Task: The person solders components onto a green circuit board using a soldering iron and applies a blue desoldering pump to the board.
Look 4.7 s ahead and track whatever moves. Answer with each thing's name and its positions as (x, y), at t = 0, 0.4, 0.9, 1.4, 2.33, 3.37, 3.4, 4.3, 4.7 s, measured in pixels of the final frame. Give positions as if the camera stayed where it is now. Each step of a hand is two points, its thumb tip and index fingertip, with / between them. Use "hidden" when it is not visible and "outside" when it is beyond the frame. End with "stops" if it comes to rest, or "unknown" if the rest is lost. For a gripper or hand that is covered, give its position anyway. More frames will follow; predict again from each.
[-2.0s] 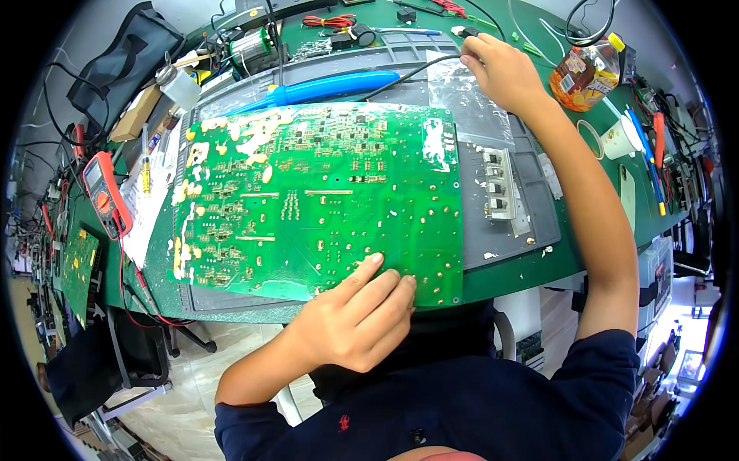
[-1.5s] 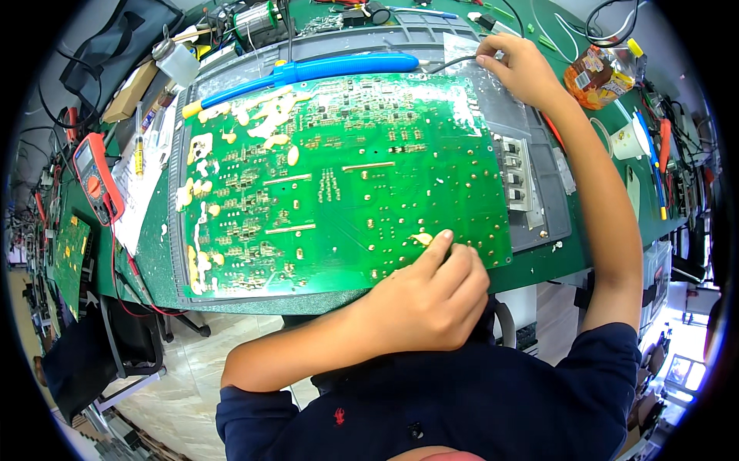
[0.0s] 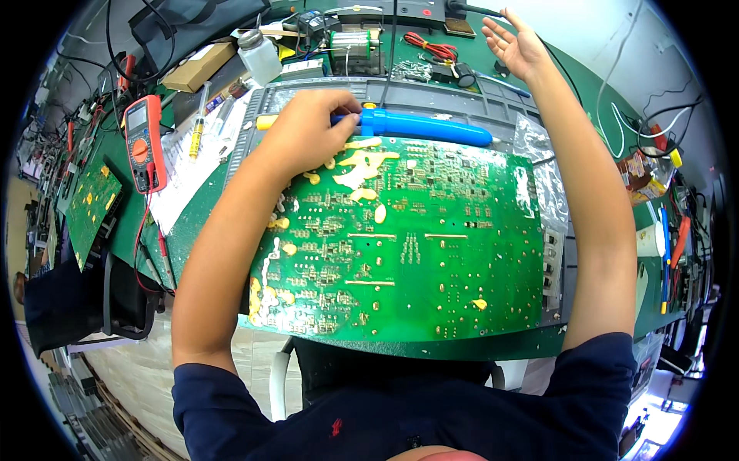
blue desoldering pump: (387, 122) (376, 94) (374, 86) (377, 78) (328, 48) (383, 55) (385, 54) (566, 153) (594, 173)
soldering iron: (494, 13) (500, 11) (575, 29) (609, 60) (608, 78) (609, 93) (610, 91) (621, 110) (653, 101)
left hand: (352, 120)/(355, 111) (341, 98)/(347, 81) (340, 91)/(350, 70) (369, 107)/(357, 70) (317, 81)/(293, 47) (351, 105)/(332, 47) (351, 105)/(333, 46) (524, 201)/(569, 140) (468, 243)/(472, 217)
right hand: (510, 14)/(490, 19) (526, 11)/(523, 11) (630, 78)/(622, 71) (658, 130)/(644, 106) (656, 150)/(644, 125) (661, 150)/(648, 141) (659, 150)/(645, 132) (679, 191)/(639, 147) (691, 175)/(680, 161)

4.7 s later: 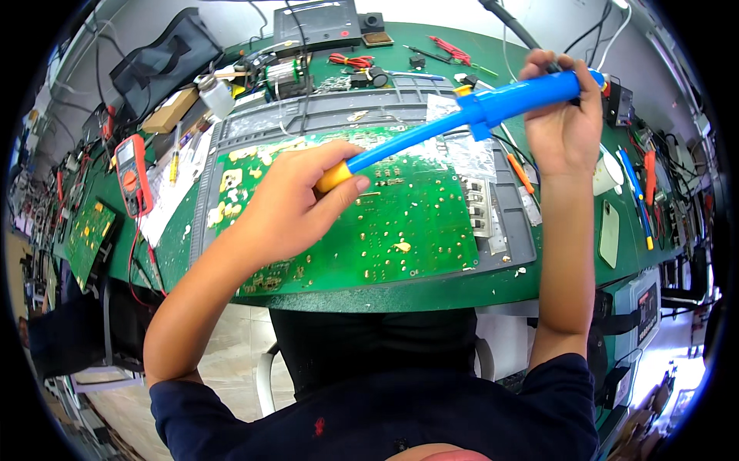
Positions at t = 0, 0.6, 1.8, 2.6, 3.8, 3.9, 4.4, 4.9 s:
blue desoldering pump: (485, 111) (528, 184) (499, 266) (167, 180) (246, 126) stops
soldering iron: (514, 25) (516, 59) (443, 100) (574, 83) (566, 89) (564, 99) (537, 96) (542, 104)
thin solder wire: (282, 120) (282, 120) hidden hidden hidden hidden (318, 132) (326, 64)
left hand: (359, 181)/(361, 164) (442, 305)/(442, 244) (465, 321)/(446, 295) (147, 271)/(149, 271) (343, 131)/(338, 129) (338, 134)/(335, 134) (335, 118)/(318, 140) (330, 69)/(317, 88)
right hand: (582, 67)/(562, 61) (633, 92)/(624, 112) (623, 215)/(615, 237) (641, 111)/(626, 125) (640, 139)/(592, 106) (638, 148)/(593, 118) (622, 141)/(577, 114) (580, 121)/(561, 121)

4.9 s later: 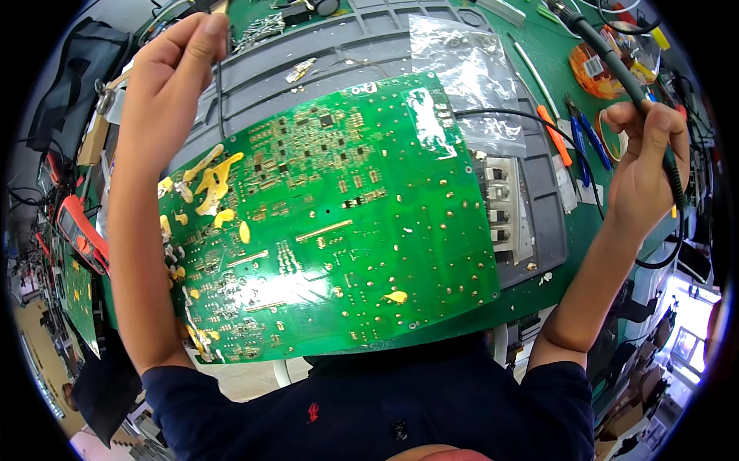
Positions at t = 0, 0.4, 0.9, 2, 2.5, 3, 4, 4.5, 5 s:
soldering iron: (610, 58) (625, 71) (649, 72) (609, 60) (618, 68) (632, 71) (590, 36) (564, 64) (550, 95)
thin solder wire: (219, 16) (382, 56) (389, 98) (379, 77) (384, 86) (398, 111) (413, 112) (415, 130) (419, 138)
left hand: (222, 24)/(219, 56) (370, 60)/(356, 57) (379, 99)/(369, 96) (357, 83)/(348, 97) (358, 89)/(343, 104) (365, 112)/(358, 121) (387, 123)/(394, 110) (377, 141)/(395, 120) (376, 150)/(398, 127)
right hand: (670, 116)/(633, 90) (686, 128)/(632, 67) (696, 144)/(654, 77) (662, 117)/(641, 84) (664, 103)/(630, 64) (678, 124)/(642, 77) unknown

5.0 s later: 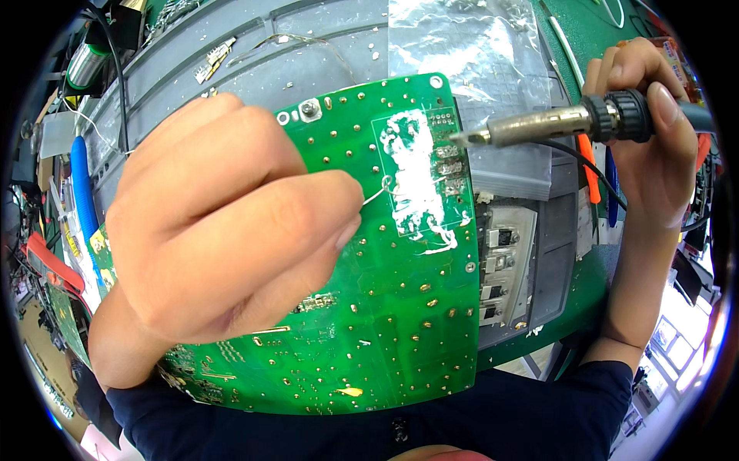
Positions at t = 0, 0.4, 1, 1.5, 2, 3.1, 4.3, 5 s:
soldering iron: (600, 118) (599, 137) (599, 125) (594, 133) (595, 144) (596, 138) (625, 172) (602, 217)
thin solder wire: (374, 195) (372, 191) (379, 190) (380, 185) (381, 184) (384, 178) (370, 166) (373, 188)
left hand: (302, 215)/(333, 183) (306, 211)/(332, 180) (309, 210)/(343, 177) (302, 202)/(342, 174) (310, 203)/(356, 170) (305, 188)/(342, 167) (309, 169)/(324, 159) (300, 193)/(334, 177)
right hand: (661, 98)/(617, 85) (675, 136)/(630, 96) (665, 100)/(631, 89) (664, 109)/(632, 94) (654, 109)/(640, 109) (645, 103)/(641, 127) (688, 172)/(664, 162) (681, 204)/(658, 207)

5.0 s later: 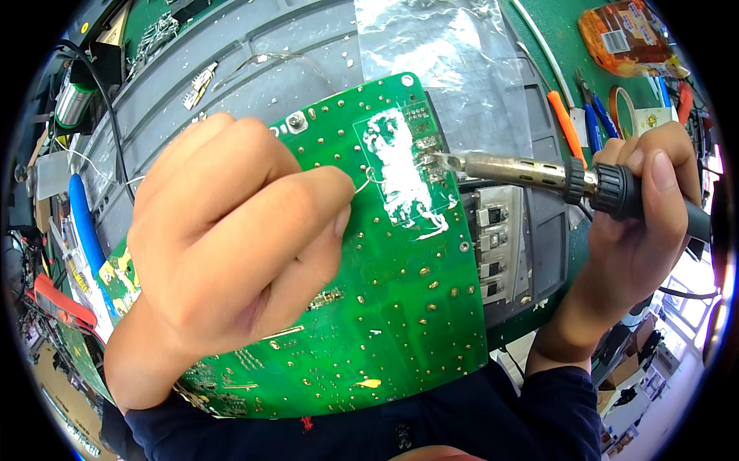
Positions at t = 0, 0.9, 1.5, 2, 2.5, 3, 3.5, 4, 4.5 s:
soldering iron: (587, 183) (578, 128) (578, 126) (582, 141) (605, 145) (599, 184) (582, 186) (577, 158) (579, 141)
thin solder wire: (363, 186) (363, 167) (354, 162) (361, 156) (362, 177) (366, 188) (366, 184) (373, 174) (376, 168)
left hand: (296, 199)/(325, 180) (311, 175)/(340, 154) (337, 175)/(359, 152) (301, 174)/(331, 148) (295, 201)/(323, 170) (302, 214)/(330, 180) (295, 212)/(330, 178) (288, 196)/(328, 168) (321, 181)/(355, 161)
right hand: (663, 159)/(641, 165) (624, 96)/(613, 106) (629, 97)/(615, 105) (642, 108)/(625, 112) (680, 149)/(658, 144) (677, 174)/(655, 164) (660, 158)/(641, 160) (631, 113)/(616, 134) (643, 115)/(619, 103)

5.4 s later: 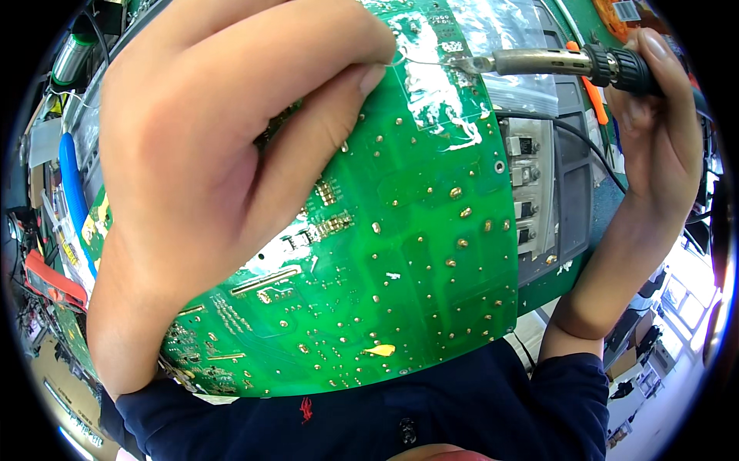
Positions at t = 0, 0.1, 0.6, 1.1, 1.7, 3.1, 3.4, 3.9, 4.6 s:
left hand: (351, 67)/(384, 52) (351, 67)/(384, 53) (349, 67)/(380, 52) (353, 69)/(386, 52) (353, 67)/(401, 48) (355, 69)/(396, 49) (367, 70)/(406, 44) (362, 74)/(406, 49) (360, 70)/(405, 46)
right hand: (669, 81)/(638, 29) (673, 90)/(648, 37) (668, 81)/(637, 34) (661, 79)/(630, 29) (652, 68)/(610, 20) (658, 69)/(633, 67) (668, 79)/(627, 28) (671, 82)/(627, 30) (675, 97)/(640, 41)

